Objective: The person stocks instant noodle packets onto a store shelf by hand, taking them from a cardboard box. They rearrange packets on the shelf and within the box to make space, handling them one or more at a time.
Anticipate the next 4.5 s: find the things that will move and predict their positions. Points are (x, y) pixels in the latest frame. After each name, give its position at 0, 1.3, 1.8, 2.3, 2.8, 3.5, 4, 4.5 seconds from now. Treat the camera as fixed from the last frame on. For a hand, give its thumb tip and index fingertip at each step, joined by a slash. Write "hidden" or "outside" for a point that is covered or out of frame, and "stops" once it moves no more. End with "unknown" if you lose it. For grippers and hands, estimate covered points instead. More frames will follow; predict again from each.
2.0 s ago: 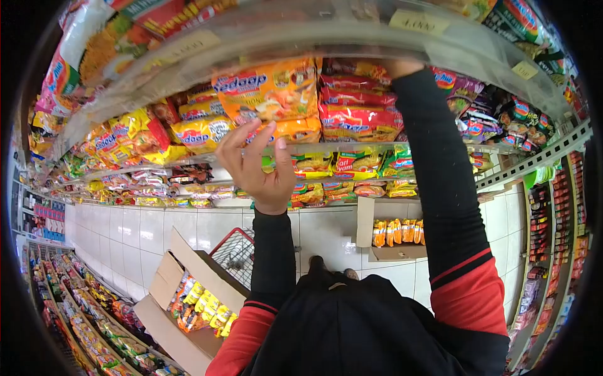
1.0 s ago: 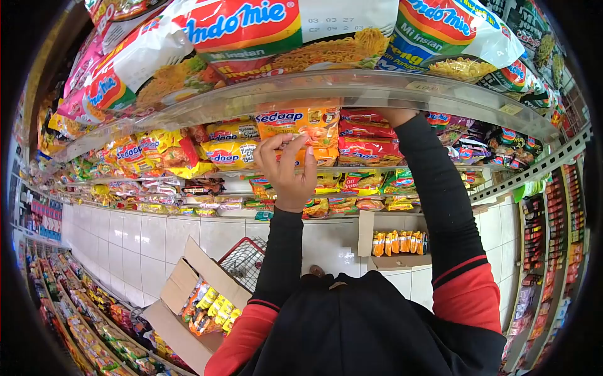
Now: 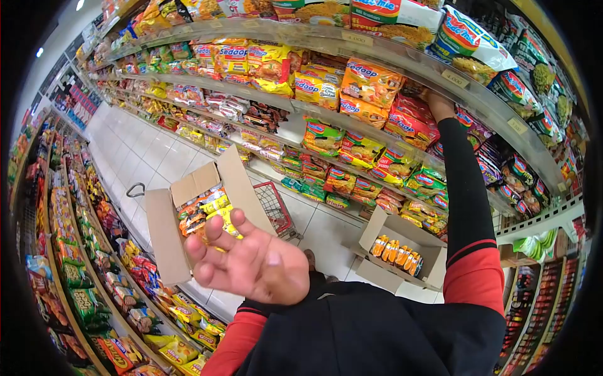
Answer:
orange Sedaap noodle packets: (192, 220) (192, 220) (192, 220) (192, 220) (192, 220) (192, 220) (192, 220) (192, 239)
right hand: (428, 83)/(431, 74) (408, 153)/(411, 134) (211, 245)/(201, 236) (209, 261)/(211, 261) (212, 263)/(215, 262) (222, 256)/(218, 249) (192, 227)/(185, 218) (193, 235)/(187, 229)

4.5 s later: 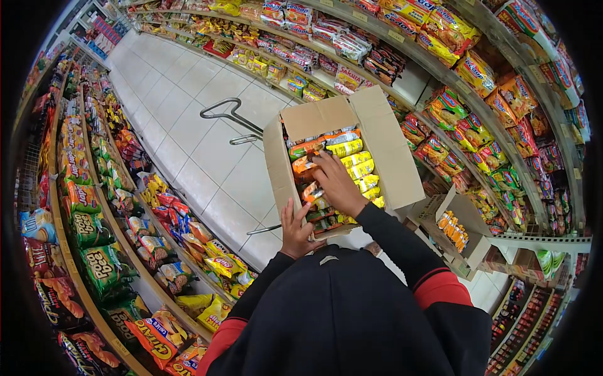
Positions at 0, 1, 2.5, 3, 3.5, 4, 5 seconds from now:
orange Sedaap noodle packets: (310, 186) (316, 180) (467, 271) (473, 255) (450, 231) (461, 241) (463, 250)
white and dark green noodle packet: hidden hidden (465, 248) (465, 248) (462, 244) (474, 250) (486, 271)
left hand: (324, 237)/(309, 230) (321, 239)/(308, 231) (478, 275)/(476, 257) (480, 255)/(481, 238) (459, 233)/(454, 219) (466, 243)/(465, 228) (465, 262)/(469, 249)
right hand: (325, 182)/(318, 173) (316, 103)/(309, 97) (487, 273)/(481, 265) (479, 258)/(479, 257) (459, 245)/(465, 240) (477, 251)/(481, 246) (487, 276)/(492, 271)

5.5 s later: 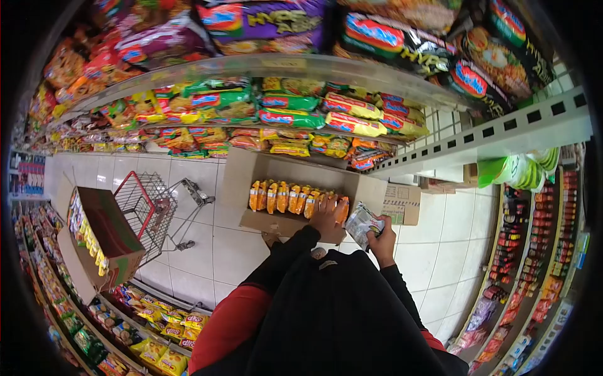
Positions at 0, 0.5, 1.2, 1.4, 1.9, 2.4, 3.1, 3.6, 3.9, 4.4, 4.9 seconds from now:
white and dark green noodle packet: (363, 225) (287, 235) (66, 253) (65, 251) (75, 260) (94, 285) stops
black Indomie Hype Abis packet: hidden hidden hidden hidden hidden hidden hidden hidden hidden (71, 264) (85, 270)
green and orange noodle packet: hidden hidden (87, 237) (87, 237) (87, 237) (87, 237) (86, 267) (82, 273) (82, 273) (82, 273) hidden
left hand: (341, 225)/(344, 200) (203, 290)/(181, 272) (102, 292)/(87, 280) (106, 289)/(93, 278) (104, 288)/(95, 285) (97, 290)/(85, 283) (104, 287)/(93, 276) (103, 285)/(86, 276) (105, 284)/(91, 276) (80, 288)/(77, 276) (91, 284)/(81, 259)
right hand: (371, 232)/(379, 220) (307, 230)/(301, 210) (63, 245)/(59, 231) (63, 246)/(60, 234) (75, 252)/(71, 251) (97, 284)/(93, 280) (89, 268)/(86, 265) (75, 237)/(65, 231) (84, 253)/(82, 251) (76, 274)/(75, 276) (98, 303)/(90, 299)

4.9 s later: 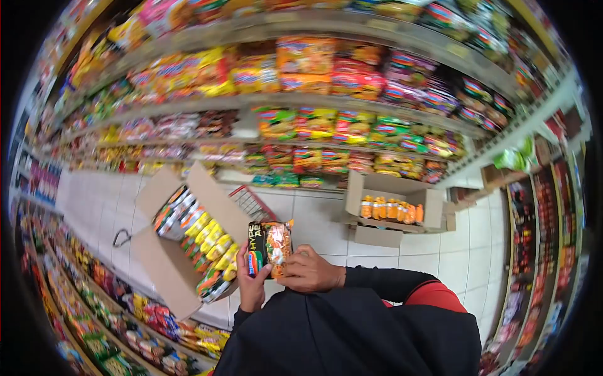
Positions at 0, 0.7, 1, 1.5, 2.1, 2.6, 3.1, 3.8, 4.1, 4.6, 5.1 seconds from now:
black Indomie Hype Abis packet: (269, 249) (455, 232) (462, 220) (479, 174) (469, 125) stops
left hand: (271, 266)/(248, 242) (445, 209)/(442, 203) (478, 114)/(461, 86) (485, 98)/(472, 78) (463, 72)/(459, 62) (445, 42)/(443, 37) (442, 47)/(438, 36) (442, 41)/(439, 33) (444, 26)/(441, 18) (443, 28)/(441, 21) (441, 48)/(437, 40)
right hand: (289, 284)/(279, 281) (465, 233)/(459, 227) (470, 222)/(466, 214) (488, 178)/(484, 169) (480, 127)/(480, 120) (478, 127)/(478, 121) (479, 129)/(478, 122) stops

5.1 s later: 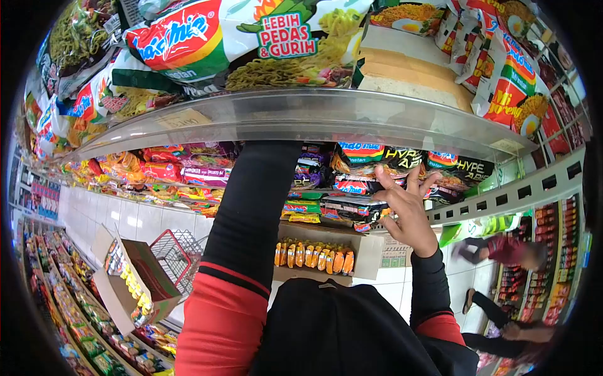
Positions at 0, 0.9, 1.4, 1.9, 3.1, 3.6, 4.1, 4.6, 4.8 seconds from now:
black Indomie Hype Abis packet: (352, 211) (330, 223) (294, 147) hidden hidden hidden hidden hidden hidden
left hand: (267, 69)/(272, 49) (321, 256)/(273, 202) (287, 146)/(266, 116) (394, 135)/(374, 115) (269, 305)/(240, 290) (254, 355)/(250, 351) (141, 327)/(124, 319) (139, 317)/(130, 309) (139, 318)/(130, 309)
right hand: (389, 213)/(378, 203) (352, 234)/(357, 202) (360, 196)/(359, 176) (404, 195)/(410, 183) (346, 265)/(345, 259) (195, 321)/(182, 319) (132, 312)/(123, 308) (109, 270)/(100, 263) (118, 271)/(108, 264)

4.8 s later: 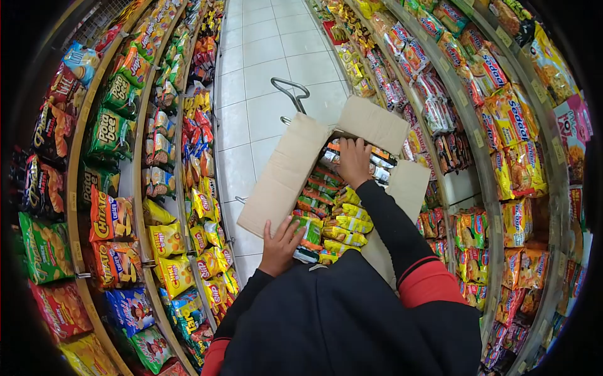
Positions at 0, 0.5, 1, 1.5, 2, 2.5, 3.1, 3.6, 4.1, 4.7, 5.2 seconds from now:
white and dark green noodle packet: (306, 255) (306, 255) (306, 255) (306, 255) (306, 255) (306, 255) (306, 255) (306, 255) (301, 232) (338, 208) (371, 185)
green and orange noodle packet: (309, 231) (309, 231) (309, 231) (309, 231) (309, 231) (309, 231) (309, 231) (301, 230) (312, 213) (371, 177) (412, 173)
black Indomie Hype Abis packets: (332, 155) (387, 142) (315, 238) (300, 227) (242, 256) (245, 257) (220, 230) (218, 213) (223, 211) (242, 221) (329, 218)
green and orange Indomie packet: (352, 135) (389, 116) (323, 213) (358, 181) (335, 141) (336, 155) (339, 140) (343, 146) stops
left hand: (295, 245)/(304, 228) (296, 240)/(299, 208) (302, 196)/(320, 193) (291, 227)/(282, 211) (224, 262)/(213, 252) (227, 262)/(216, 253) (201, 230)/(194, 221) (199, 210)/(194, 198) (201, 207)/(196, 195) (219, 221)/(212, 207) (327, 246)/(313, 213)
right hand: (339, 165)/(342, 141) (400, 156)/(419, 121) (334, 264)/(336, 229) (361, 196)/(382, 161) (341, 143)/(343, 136) (344, 157)/(344, 145) (346, 147)/(356, 141) (300, 259)/(303, 216) (313, 238)/(323, 205) (357, 214)/(355, 186) (402, 194)/(411, 180)

